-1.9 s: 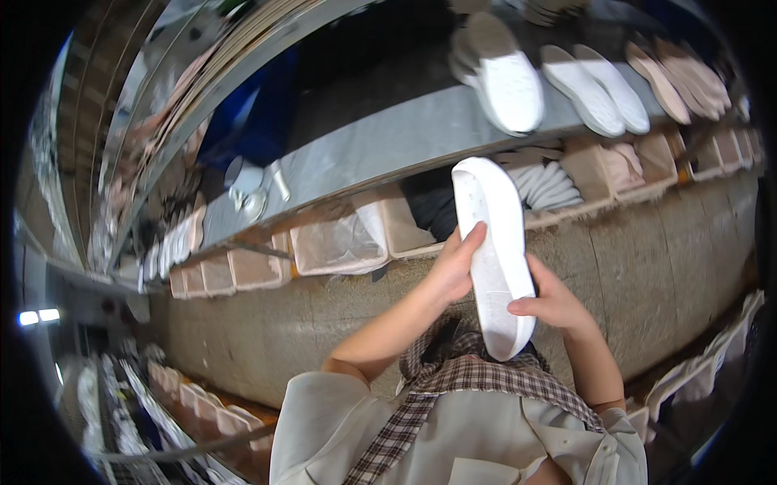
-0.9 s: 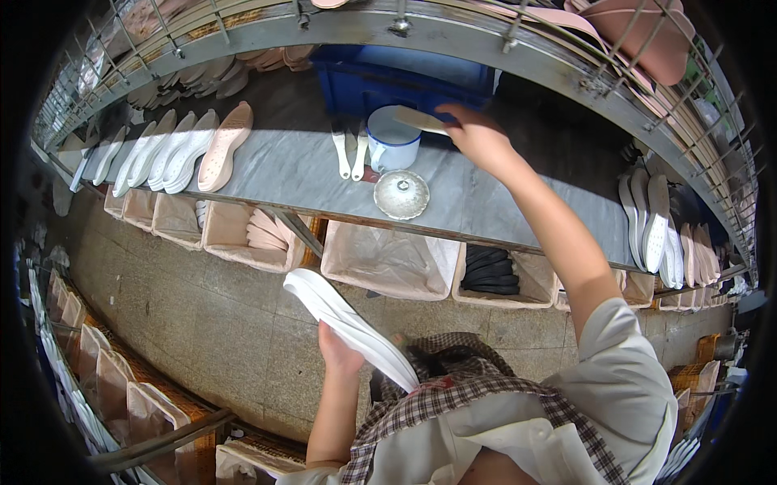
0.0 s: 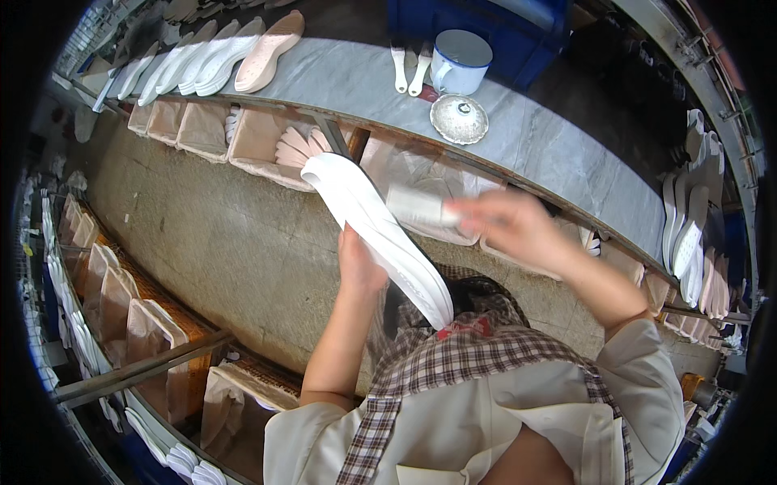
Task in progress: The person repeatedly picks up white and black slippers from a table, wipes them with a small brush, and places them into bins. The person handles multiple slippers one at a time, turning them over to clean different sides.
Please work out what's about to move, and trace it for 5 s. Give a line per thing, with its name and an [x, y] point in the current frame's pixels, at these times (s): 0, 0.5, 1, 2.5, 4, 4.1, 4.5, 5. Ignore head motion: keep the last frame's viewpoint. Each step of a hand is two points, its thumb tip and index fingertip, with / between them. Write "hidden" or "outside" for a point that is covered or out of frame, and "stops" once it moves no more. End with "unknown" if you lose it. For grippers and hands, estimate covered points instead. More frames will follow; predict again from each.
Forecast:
white shoe sole with black tread: [379, 238] [392, 254] [399, 261] [389, 251] [352, 255] [353, 256] [362, 258] [374, 260]
small white brush: [431, 209] [425, 238] [436, 247] [523, 149] stops
small metal scraper blade: [410, 64] [410, 64] [410, 64] [410, 64] [463, 55] [464, 56] [469, 34] [386, 252]
left hand: [349, 215]/[372, 201] [368, 230]/[385, 218] [375, 239]/[392, 226] [382, 227]/[401, 203] [333, 232]/[350, 212] [332, 232]/[348, 212] [339, 237]/[355, 217] [355, 240]/[373, 226]
right hand: [463, 228]/[447, 205] [461, 266]/[446, 245] [477, 269]/[458, 251] [528, 139]/[532, 134] [461, 56]/[461, 43] [463, 59]/[462, 46] [465, 40]/[464, 31] [393, 259]/[398, 244]

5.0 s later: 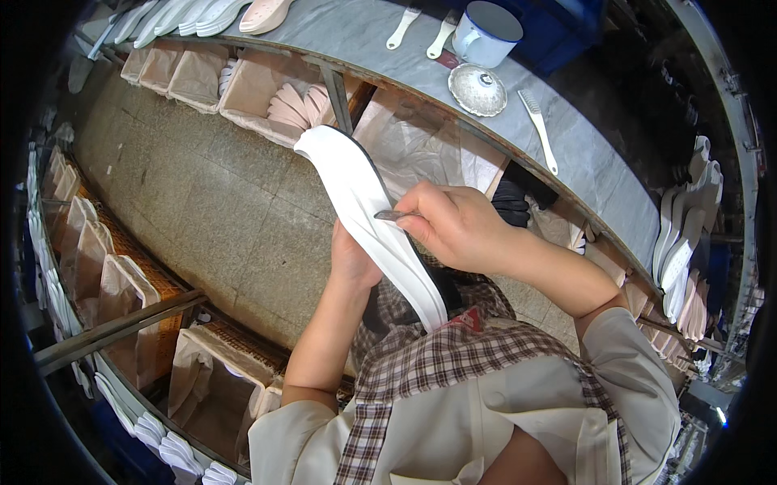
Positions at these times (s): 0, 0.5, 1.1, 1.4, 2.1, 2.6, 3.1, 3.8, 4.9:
white shoe sole with black tread: [370, 224] [375, 228] [383, 225] [386, 224] [345, 218] [321, 201] [333, 169] [487, 176] [656, 287]
small metal scraper blade: [391, 215] [406, 235] [411, 222] [405, 216] [420, 40] [406, 35] [406, 35] hidden hidden
red pen: hidden hidden hidden hidden hidden hidden hidden [590, 286] [580, 377]
left hand: [352, 200]/[373, 187] [356, 204]/[380, 186] [371, 204]/[390, 196] [372, 203]/[390, 194] [332, 189]/[355, 157] [296, 173]/[309, 146] [315, 140]/[332, 111] [535, 187]/[506, 145] [682, 316]/[685, 295]
right hand: [400, 223]/[407, 207] [416, 242]/[430, 232] [429, 246]/[441, 237] [427, 237]/[439, 230] [414, 54]/[420, 35] [466, 262]/[468, 265] [439, 284]/[439, 283] [584, 311]/[576, 315] [577, 384]/[575, 378]

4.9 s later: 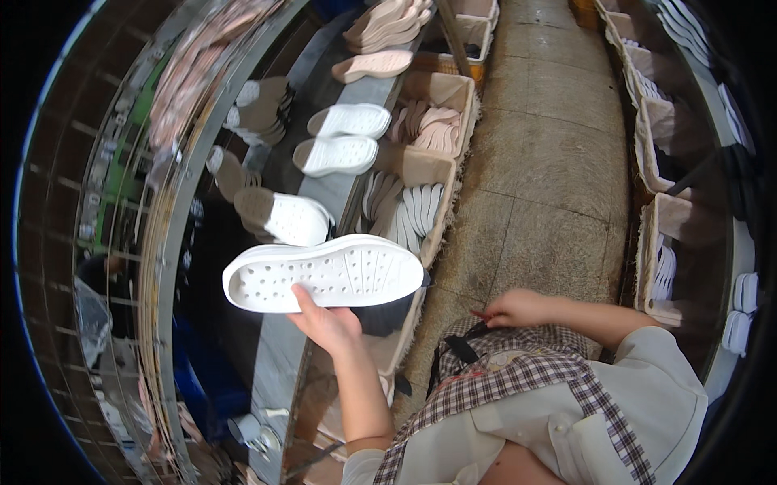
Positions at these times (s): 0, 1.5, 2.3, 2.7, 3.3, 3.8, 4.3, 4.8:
white shoe sole with black tread: [323, 274] [331, 154] stops
stack of three white and black soles: [284, 217] [284, 217] [289, 225] [293, 217] [302, 230] [406, 252] [445, 256] [428, 232]
left hand: [296, 284]/[285, 271] [253, 211]/[233, 222] [282, 227]/[275, 225] [288, 224]/[272, 235] [294, 242]/[295, 224] [388, 247]/[411, 238] [426, 248]/[449, 241] [406, 233]/[430, 219]
right hand: [486, 327]/[486, 320] [476, 267]/[475, 264] [416, 286]/[417, 286] [360, 223]/[364, 218] [327, 208]/[332, 218] [437, 212]/[415, 233] [481, 219]/[452, 237] [477, 280]/[479, 210]

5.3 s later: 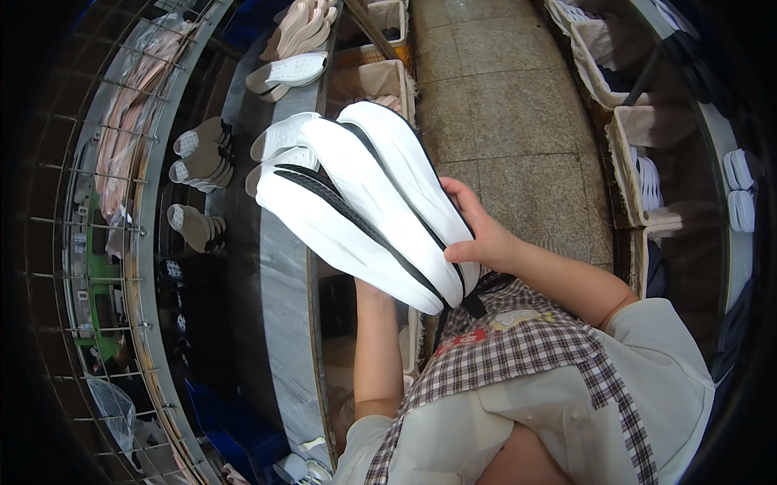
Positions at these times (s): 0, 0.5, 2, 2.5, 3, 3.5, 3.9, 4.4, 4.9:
stack of three white and black soles: [370, 209] [372, 210] [357, 221] [357, 235] [406, 232] [398, 236] [390, 227] [391, 239] [381, 240]
left hand: [351, 219]/[374, 193] [347, 217]/[369, 191] [339, 235]/[351, 210] [353, 244]/[364, 217] [370, 235]/[373, 214] [365, 239]/[381, 224] [344, 260]/[360, 225] [349, 243]/[379, 228] [350, 242]/[370, 220]
right hand: [441, 254]/[437, 179] [439, 263]/[439, 183] [436, 285]/[433, 191] [440, 248]/[420, 178] [451, 216]/[440, 212] [450, 247]/[437, 219] [486, 181]/[432, 189] [467, 223]/[432, 217] [470, 223]/[433, 214]

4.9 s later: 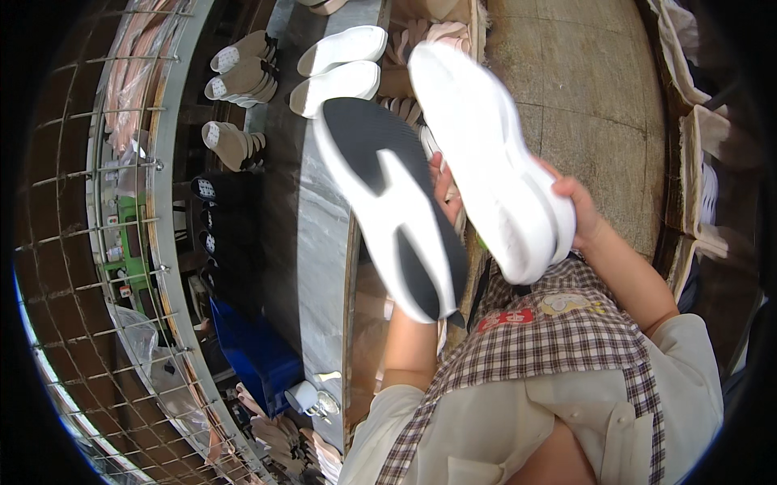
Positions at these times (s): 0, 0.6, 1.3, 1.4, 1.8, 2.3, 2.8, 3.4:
stack of three white and black soles: [443, 182] [323, 139] [315, 74] stops
stack of four white and black soles: [233, 144] [233, 144] [233, 144] [233, 144] [234, 146] [275, 168] [258, 149] [330, 205]
left hand: [408, 180]/[434, 157] [276, 129]/[302, 111] [265, 117]/[290, 130] [250, 148]/[273, 158] [245, 157]/[253, 156] [300, 227]/[297, 217] [267, 173]/[271, 176] [352, 270]/[346, 260]
right hand: [552, 190]/[507, 164] [494, 151]/[469, 146] [524, 180]/[518, 186] [522, 176]/[517, 181] [482, 195]/[481, 200] [390, 186]/[392, 188] [474, 223]/[474, 226] [399, 182]/[386, 191]

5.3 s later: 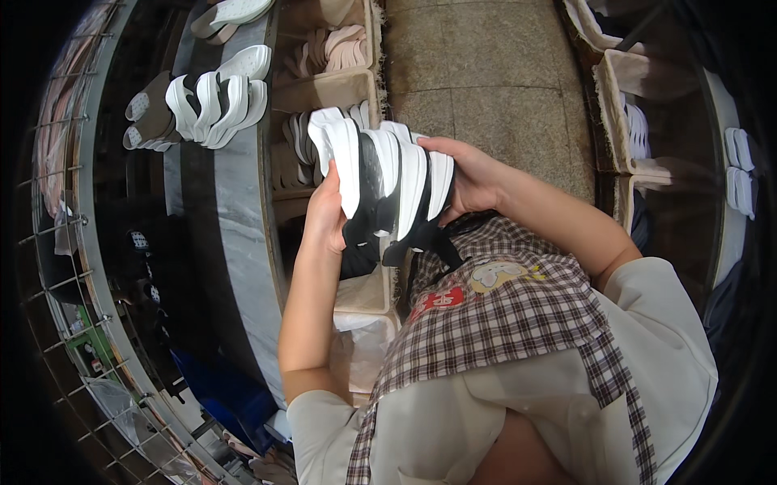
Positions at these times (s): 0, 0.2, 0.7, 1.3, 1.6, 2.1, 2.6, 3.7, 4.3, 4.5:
stack of four white and black soles: [382, 184] [389, 187] [391, 191] [391, 191] [378, 183] [384, 168] [402, 164] [323, 127] [308, 128] [305, 126]
left hand: [333, 161]/[365, 157] [347, 161]/[378, 159] [354, 169]/[378, 164] [351, 169]/[379, 166] [331, 173]/[337, 162] [335, 135]/[362, 133] [363, 143]/[388, 152] unknown
right hand: [421, 139]/[399, 169] [429, 144]/[406, 176] [430, 148]/[408, 181] [429, 150]/[408, 180] [417, 153]/[408, 158] [427, 113]/[401, 147] [443, 123]/[418, 151] [454, 143]/[429, 95] [453, 188]/[430, 112] [449, 196]/[428, 112]

